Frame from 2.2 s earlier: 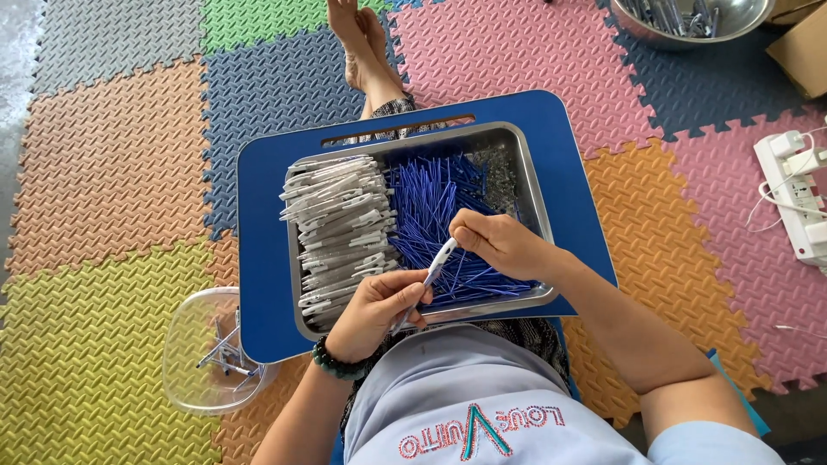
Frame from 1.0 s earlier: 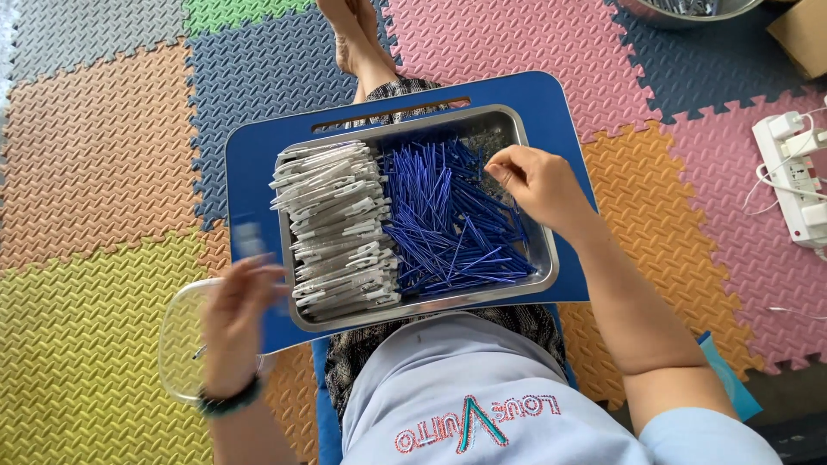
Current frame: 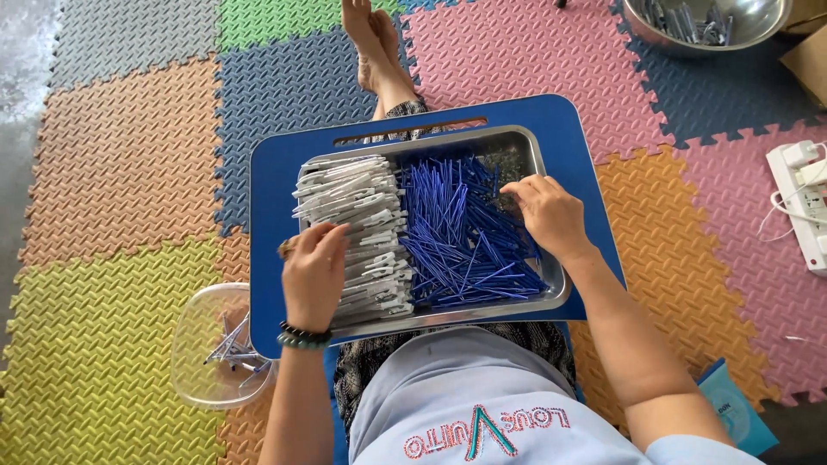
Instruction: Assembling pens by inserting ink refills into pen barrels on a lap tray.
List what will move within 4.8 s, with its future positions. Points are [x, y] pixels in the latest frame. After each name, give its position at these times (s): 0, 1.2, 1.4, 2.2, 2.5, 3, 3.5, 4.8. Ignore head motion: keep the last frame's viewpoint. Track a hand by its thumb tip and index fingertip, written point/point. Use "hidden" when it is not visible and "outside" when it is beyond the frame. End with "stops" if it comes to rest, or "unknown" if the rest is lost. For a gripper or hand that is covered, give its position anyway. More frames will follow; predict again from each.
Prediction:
left hand: [343, 238]/[347, 227] [452, 271]/[459, 243] [453, 273]/[465, 246] [451, 285]/[444, 258] [452, 282]/[446, 256] [441, 280]/[438, 250] [439, 279]/[429, 246] [446, 283]/[444, 255]
right hand: [513, 193]/[506, 192] [510, 194]/[513, 191] [510, 194]/[512, 189] [448, 267]/[441, 257] [451, 271]/[448, 267] [484, 234]/[481, 227] [480, 239]/[484, 233] [498, 198]/[487, 187]

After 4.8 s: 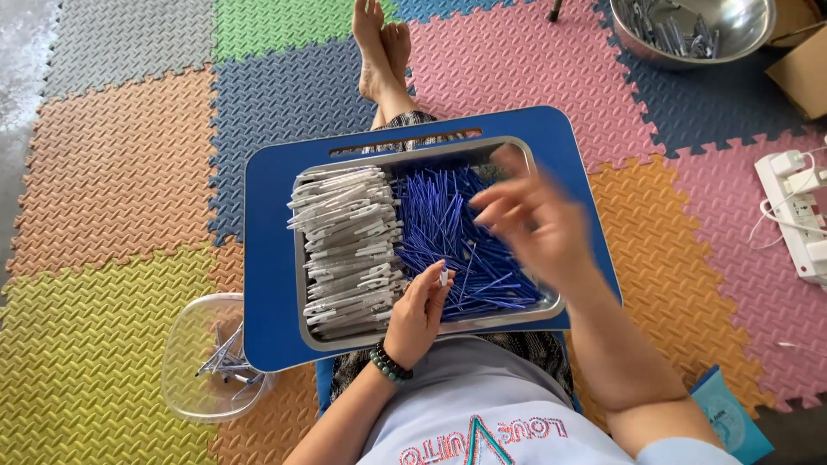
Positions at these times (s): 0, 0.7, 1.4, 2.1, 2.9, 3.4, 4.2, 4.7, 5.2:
white and grey pen barrel: [443, 278] [441, 277] [445, 275] [448, 281] [447, 278] [445, 260] [441, 286] [438, 281] [433, 284]
blue pen push button: hidden hidden hidden [445, 255] [451, 256] [457, 218] [454, 244] [456, 235] [454, 236]
left hand: [443, 288]/[440, 259] [440, 285]/[441, 257] [445, 287]/[442, 258] [446, 288]/[446, 269] [445, 288]/[446, 268] [444, 270]/[448, 246] [437, 277]/[446, 256] [431, 293]/[442, 282] [425, 297]/[436, 284]
right hand: [491, 201]/[480, 191] [470, 227]/[470, 212] [460, 254]/[446, 223] [448, 270]/[438, 242] [450, 268]/[448, 245] [456, 232]/[462, 202] [456, 234]/[453, 227] [460, 224]/[458, 226] [462, 224]/[455, 223]

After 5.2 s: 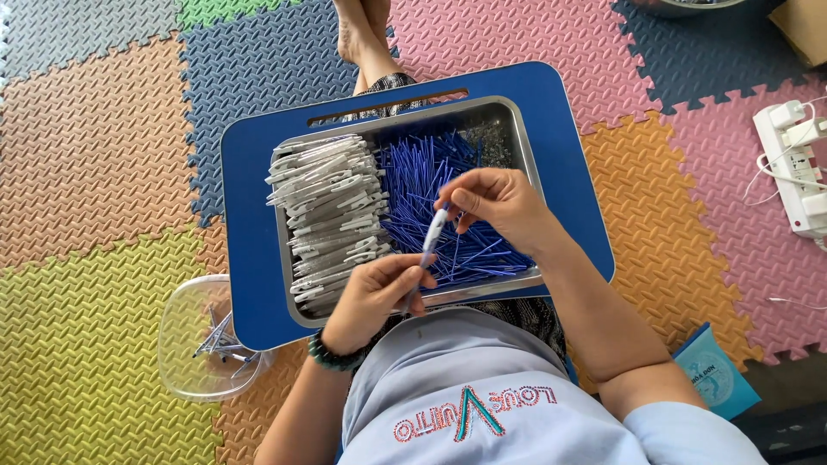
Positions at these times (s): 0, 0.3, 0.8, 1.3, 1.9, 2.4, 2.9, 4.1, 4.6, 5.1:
white and grey pen barrel: [425, 257] [203, 261] hidden hidden hidden hidden hidden hidden hidden hidden
white and grey pen barrel: hidden hidden hidden hidden [385, 254] [425, 252] [431, 255] [426, 248] [432, 252] [418, 245]
small metal spring: hidden hidden hidden hidden [479, 186] [435, 239] hidden hidden hidden hidden
blue ink refill: hidden hidden hidden hidden hidden hidden hidden [453, 195] [446, 219] hidden
left hand: [417, 271]/[429, 257] [218, 288]/[211, 274] [204, 293]/[194, 282] [299, 252]/[293, 247] [397, 254]/[390, 233] [432, 256]/[430, 240] [440, 259]/[436, 243] [431, 258]/[426, 242] [437, 260]/[432, 245] [423, 255]/[417, 240]
right hand: [453, 194]/[447, 193] [508, 171]/[507, 168] [479, 183]/[483, 178] [485, 177]/[483, 172] [483, 194]/[480, 174] [445, 237]/[439, 235] [451, 243]/[443, 248] [455, 192]/[454, 180] [451, 202]/[450, 186] [473, 233]/[478, 230]

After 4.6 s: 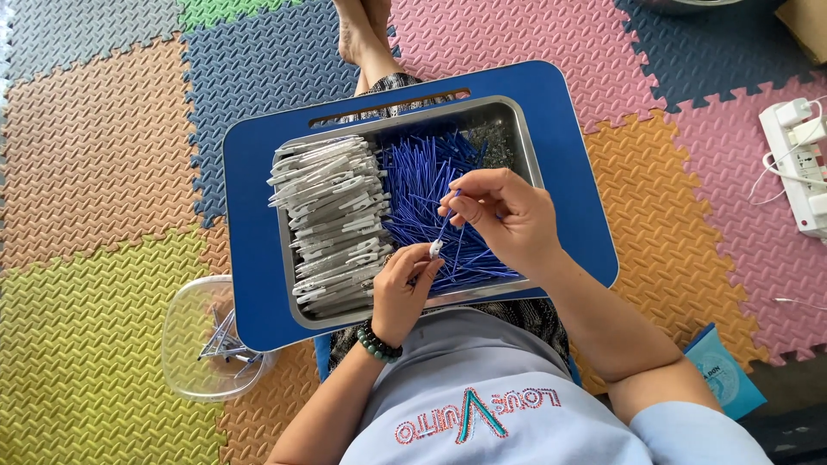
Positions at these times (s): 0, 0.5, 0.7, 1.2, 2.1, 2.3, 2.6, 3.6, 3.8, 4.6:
white and grey pen barrel: [434, 252] [420, 246] [413, 247] [436, 269] [427, 269] [427, 270] [427, 271] [428, 275] stops
blue pen push button: hidden hidden hidden [454, 201] [436, 222] [435, 221] [433, 221] hidden hidden hidden
left hand: [439, 260]/[434, 246] [424, 256]/[419, 241] [413, 249]/[410, 230] [443, 276]/[436, 253] [434, 272]/[428, 250] [431, 272]/[426, 249] [430, 269]/[425, 250] [429, 276]/[426, 257] [431, 276]/[427, 256] [436, 284]/[433, 262]
right hand: [453, 203]/[452, 186] [475, 233]/[480, 230] [473, 236]/[476, 230] [460, 201]/[456, 181] [437, 215]/[438, 204] [438, 209]/[436, 210] [435, 215]/[434, 216] [435, 221]/[439, 226] [436, 222]/[437, 226] [437, 230]/[446, 232]

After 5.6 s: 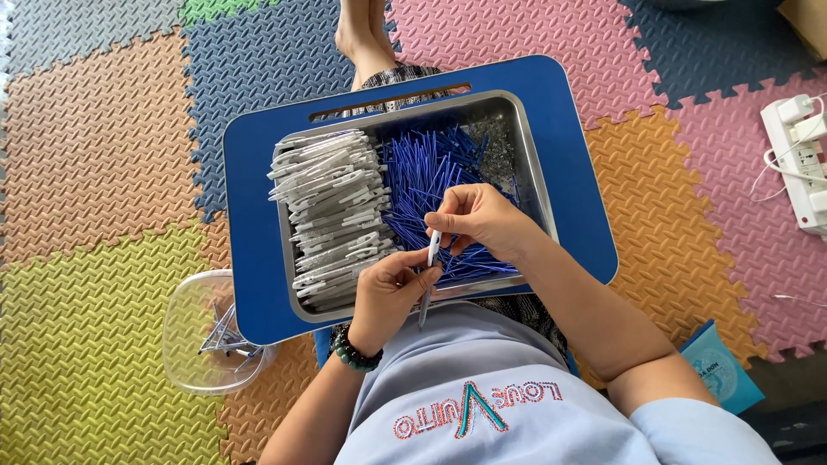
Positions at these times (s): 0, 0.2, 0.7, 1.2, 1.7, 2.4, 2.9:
white and grey pen barrel: [429, 271] [378, 252] hidden hidden hidden hidden hidden
left hand: [435, 275]/[428, 252] [382, 266]/[382, 250] [204, 327]/[179, 316] [341, 243]/[345, 229] [350, 243]/[351, 228] [344, 247]/[345, 233] [391, 240]/[386, 223]
right hand: [429, 219]/[444, 224] [437, 207]/[435, 195] [466, 222]/[471, 211] [473, 212]/[457, 186] [499, 190]/[492, 177] [593, 97]/outside [501, 171]/[499, 173]

